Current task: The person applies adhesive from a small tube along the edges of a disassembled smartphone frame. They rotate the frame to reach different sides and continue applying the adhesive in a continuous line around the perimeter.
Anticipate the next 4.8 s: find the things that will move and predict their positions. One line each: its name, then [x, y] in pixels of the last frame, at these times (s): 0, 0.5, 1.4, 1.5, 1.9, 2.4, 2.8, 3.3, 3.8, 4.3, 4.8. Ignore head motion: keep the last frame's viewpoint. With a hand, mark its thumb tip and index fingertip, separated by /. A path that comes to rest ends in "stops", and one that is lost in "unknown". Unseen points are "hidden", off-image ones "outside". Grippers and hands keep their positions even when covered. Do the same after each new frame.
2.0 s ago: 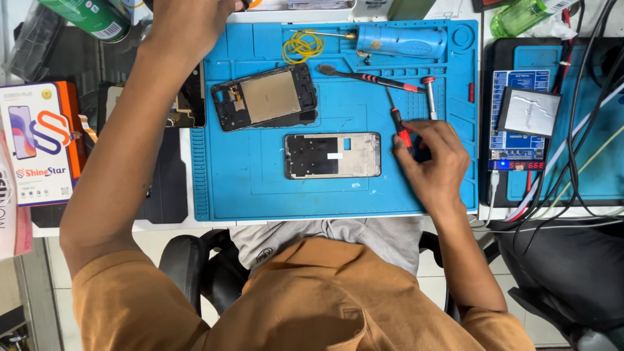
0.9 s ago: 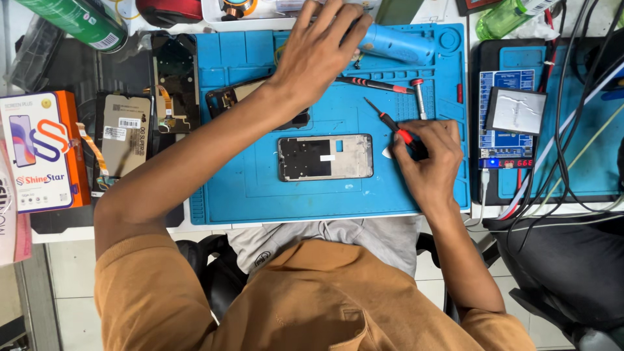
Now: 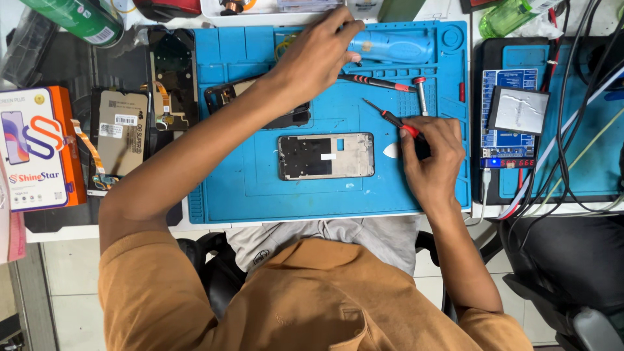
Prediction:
black adhesive tube with white nozzle: hidden hidden hidden hidden hidden hidden [355, 159] [334, 151] [314, 150] [314, 160] [323, 160]
small white tube cap: hidden hidden hidden hidden hidden hidden [325, 157] [313, 146] [284, 148] [288, 151] [296, 159]
blue rotary tool: [390, 47] [381, 65] stops
red and black screwdriver: [398, 122] [395, 122] [384, 128] stops
left hand: [356, 54]/[361, 20] [320, 45]/[331, 11] [328, 171]/[318, 116] [333, 167]/[321, 114] [333, 159]/[324, 110] [327, 158]/[323, 115] [330, 173]/[326, 148] [314, 149]/[308, 136] [289, 151]/[280, 143] [296, 157]/[285, 154] [299, 162]/[291, 155]
right hand: [405, 129]/[406, 121] [400, 131]/[404, 123] [399, 174]/[410, 146] [404, 170]/[417, 143] outside [608, 248]/[607, 256] [346, 168]/[390, 142] [316, 159]/[342, 140] [297, 166]/[303, 134] [296, 174]/[301, 140] [308, 173]/[314, 144]

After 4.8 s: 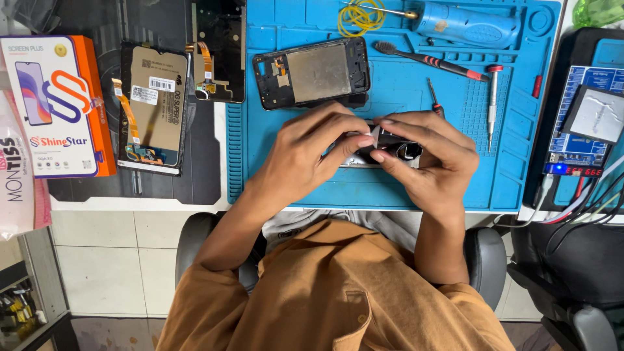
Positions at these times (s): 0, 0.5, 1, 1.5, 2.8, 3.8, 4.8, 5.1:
smartphone mid-frame: [365, 159] [365, 159] [365, 159] [417, 152] [270, 83] [307, 66] [305, 59] [305, 59]
black adhesive tube with white nozzle: [396, 143] [527, 126] [512, 133] [532, 127] [455, 134] [475, 99] [461, 89] [466, 92]
small white tube cap: [365, 138] [301, 131] hidden hidden hidden hidden hidden hidden
left hand: [368, 143]/[360, 133] [300, 134]/[290, 133] [347, 177]/[353, 105] [373, 187]/[365, 104] [234, 157]/[335, 70] [264, 120]/[357, 44] [266, 109]/[356, 47] [266, 110]/[357, 43]
right hand: [370, 154]/[387, 122] [520, 134]/[528, 112] [517, 131]/[507, 119] [548, 130]/[523, 118] [452, 169]/[444, 99] [479, 97]/[513, 38] [484, 99]/[486, 65] [473, 101]/[473, 71]

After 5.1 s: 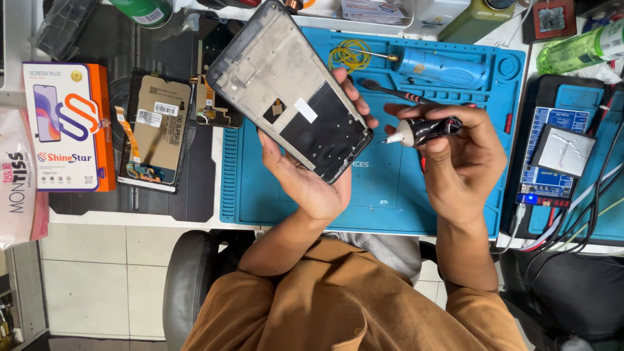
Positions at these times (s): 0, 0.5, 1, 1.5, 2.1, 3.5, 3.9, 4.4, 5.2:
smartphone mid-frame: [290, 94] [264, 102] [256, 111] [256, 118] [258, 118] [257, 118] [256, 118] [258, 117] [261, 116]
black adhesive tube with white nozzle: [427, 131] [413, 150] [395, 161] [386, 161] [386, 163] [387, 159] [394, 155] [395, 153] [399, 152]
left hand: [251, 137]/[334, 83] [234, 157]/[317, 91] [230, 169]/[310, 102] [231, 177]/[311, 106] [231, 178]/[314, 107] [230, 179]/[313, 108] [231, 179]/[313, 107] [233, 177]/[314, 107] [234, 174]/[320, 107]
right hand: [432, 139]/[434, 113] [391, 156]/[405, 125] [378, 160]/[394, 139] [385, 159]/[391, 143] [386, 161]/[394, 147] [385, 153]/[397, 143] [388, 149]/[401, 139] [388, 147]/[403, 135] [390, 143]/[405, 135]

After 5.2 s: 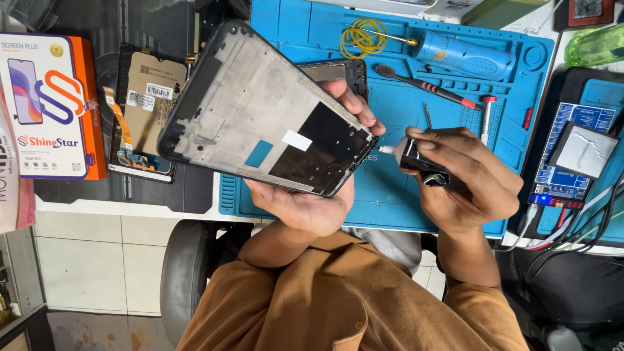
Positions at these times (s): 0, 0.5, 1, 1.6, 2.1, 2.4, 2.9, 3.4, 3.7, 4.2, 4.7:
smartphone mid-frame: [268, 114] [268, 114] [271, 114] [273, 113] [275, 112] [277, 111] [281, 109] [363, 89] [423, 121] [430, 128] [433, 126]
black adhesive tube with white nozzle: [420, 159] [420, 160] [428, 157] [427, 157] [433, 157] [433, 157] [430, 157] [534, 161] [484, 204] [443, 214] [435, 215]
left hand: [237, 180]/[335, 105] [237, 180]/[334, 105] [239, 181]/[338, 106] [241, 176]/[339, 104] [243, 177]/[342, 106] [243, 175]/[345, 106] [246, 172]/[346, 102] [308, 116]/[383, 88] [362, 135]/[419, 129] [381, 131]/[421, 149] [381, 128]/[420, 142]
right hand: [411, 149]/[429, 141] [415, 152]/[431, 142] [419, 144]/[434, 139] [418, 143]/[437, 138] [421, 145]/[439, 140] [426, 149]/[442, 140] [418, 146]/[439, 140] [505, 181]/[535, 145] [465, 204]/[482, 174] [436, 217]/[443, 190] [422, 210]/[438, 192]

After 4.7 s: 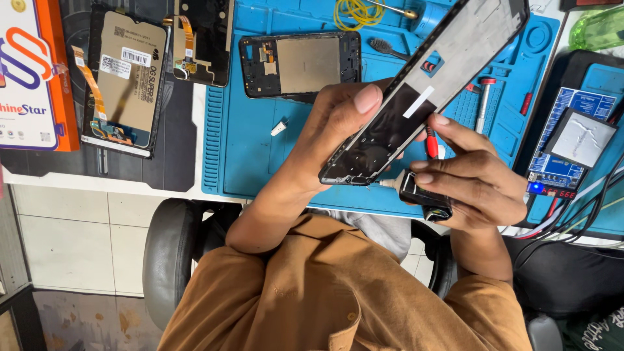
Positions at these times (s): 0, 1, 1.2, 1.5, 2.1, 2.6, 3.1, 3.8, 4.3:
black adhesive tube with white nozzle: [422, 192] [427, 187] [422, 188] [424, 188] [427, 188] [435, 184] [440, 184] [442, 183] [452, 178]
left hand: [366, 94]/[410, 114] [370, 91]/[409, 119] [367, 92]/[409, 116] [369, 94]/[413, 113] [371, 96]/[413, 117] [373, 96]/[414, 118] [374, 97]/[415, 121] [379, 99]/[419, 127] [377, 100]/[421, 124]
right hand: [408, 187]/[426, 169] [416, 189]/[429, 162] [413, 182]/[429, 162] [418, 188]/[430, 160] [415, 178]/[431, 160] [436, 211]/[440, 159] [437, 207]/[445, 156] [444, 206]/[450, 155] [441, 190]/[457, 151]

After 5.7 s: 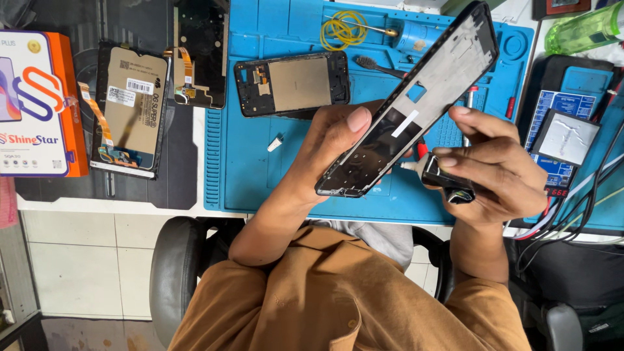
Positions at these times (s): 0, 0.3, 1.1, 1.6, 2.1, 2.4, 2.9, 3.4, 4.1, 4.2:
smartphone mid-frame: [409, 107] [408, 109] [412, 110] [413, 111] [413, 112] [413, 113] [414, 115] stops
black adhesive tube with white nozzle: [445, 175] [446, 175] [453, 173] [450, 176] [457, 172] [459, 172] [464, 170] [461, 174] [463, 175] [469, 170]
left hand: [360, 113]/[403, 137] [358, 115]/[404, 138] [360, 114]/[409, 136] [360, 116]/[410, 139] [364, 113]/[404, 126] [362, 115]/[405, 137] [367, 118]/[414, 133] [366, 120]/[411, 135] [368, 122]/[418, 141] [368, 122]/[418, 142]
right hand: [432, 175]/[447, 150] [428, 170]/[447, 149] [435, 175]/[455, 148] [434, 179]/[457, 150] [436, 167]/[461, 145] [440, 171]/[465, 146] [445, 169]/[467, 147] [443, 168]/[463, 150] [445, 166]/[468, 150] [444, 162]/[469, 150]

